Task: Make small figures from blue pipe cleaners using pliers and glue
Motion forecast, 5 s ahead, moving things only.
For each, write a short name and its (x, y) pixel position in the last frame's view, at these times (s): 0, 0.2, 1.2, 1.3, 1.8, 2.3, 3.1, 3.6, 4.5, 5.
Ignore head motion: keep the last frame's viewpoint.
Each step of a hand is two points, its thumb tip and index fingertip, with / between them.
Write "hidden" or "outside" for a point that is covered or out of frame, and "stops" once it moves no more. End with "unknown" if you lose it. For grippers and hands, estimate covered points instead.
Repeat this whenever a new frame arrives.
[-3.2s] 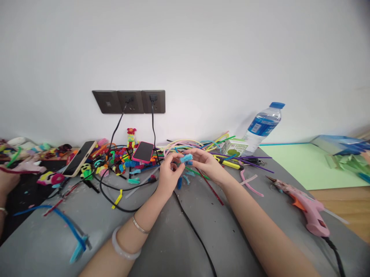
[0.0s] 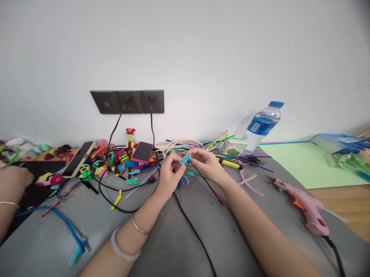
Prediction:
pink hot glue gun: (305, 202) (305, 202) (305, 202) (305, 202) (305, 202) (305, 202) (305, 202) (305, 202) (316, 174) (222, 144)
left hand: (186, 163)/(182, 163) (186, 164)/(182, 163) (185, 163)/(182, 158) (185, 163)/(182, 158) (186, 163)/(182, 159) (186, 162)/(183, 159) (183, 162)/(183, 157) (183, 164)/(183, 157) (183, 163)/(184, 157) (179, 159)/(178, 153)
right hand: (188, 160)/(185, 156) (188, 160)/(185, 156) (188, 160)/(187, 156) (188, 160)/(187, 156) (188, 159)/(185, 155) (188, 160)/(186, 157) (194, 155)/(189, 150) (276, 165)/(271, 163) (284, 189)/(292, 198) (214, 156)/(211, 160)

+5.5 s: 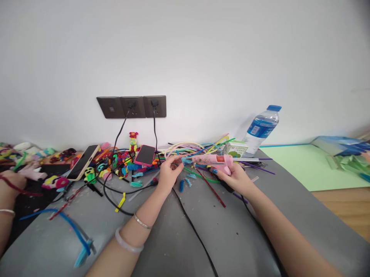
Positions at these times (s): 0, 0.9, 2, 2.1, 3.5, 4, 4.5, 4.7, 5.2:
pink hot glue gun: (219, 162) (218, 161) (220, 158) (220, 158) (323, 198) (309, 199) (308, 201) stops
right hand: (213, 170)/(222, 177) (213, 170)/(224, 177) (213, 168)/(222, 175) (213, 169)/(224, 175) (321, 197)/(309, 206) (306, 195)/(297, 203) unknown

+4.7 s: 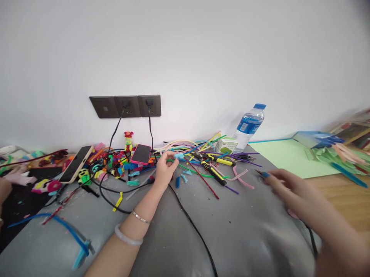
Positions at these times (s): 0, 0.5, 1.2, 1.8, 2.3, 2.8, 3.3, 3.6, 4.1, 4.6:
light blue pipe cleaner figure: (179, 155) (180, 156) (185, 160) (187, 161) stops
short light blue pipe cleaner piece: (184, 178) (184, 177) (196, 155) (191, 159) stops
left hand: (178, 160)/(176, 156) (178, 160)/(176, 155) (184, 163)/(183, 159) (187, 164)/(185, 160) (187, 164)/(185, 160) (186, 164)/(184, 160) (186, 164)/(186, 159) stops
right hand: (263, 178)/(262, 181) (186, 176)/(185, 178) (194, 155)/(195, 157) (192, 160)/(193, 162) (191, 162)/(192, 162) (194, 155)/(195, 156) (188, 160)/(193, 160) stops

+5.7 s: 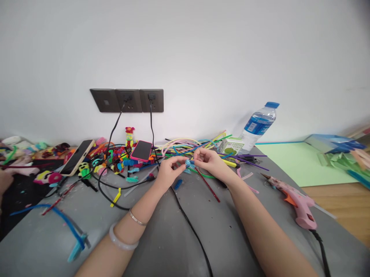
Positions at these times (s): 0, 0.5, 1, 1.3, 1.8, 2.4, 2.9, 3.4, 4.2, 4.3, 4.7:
light blue pipe cleaner figure: (190, 164) (188, 161) (188, 159) (188, 158) (188, 156) (186, 157) (186, 157) stops
left hand: (186, 165)/(189, 160) (185, 163)/(186, 158) (185, 161)/(184, 157) (186, 161)/(184, 157) (187, 163)/(184, 154) (186, 162)/(183, 156) (184, 161)/(183, 157) (183, 162)/(182, 158) stops
right hand: (189, 161)/(196, 161) (195, 154)/(198, 156) (189, 161)/(187, 156) (189, 160)/(187, 156) (190, 158)/(189, 154) (189, 160)/(189, 155) stops

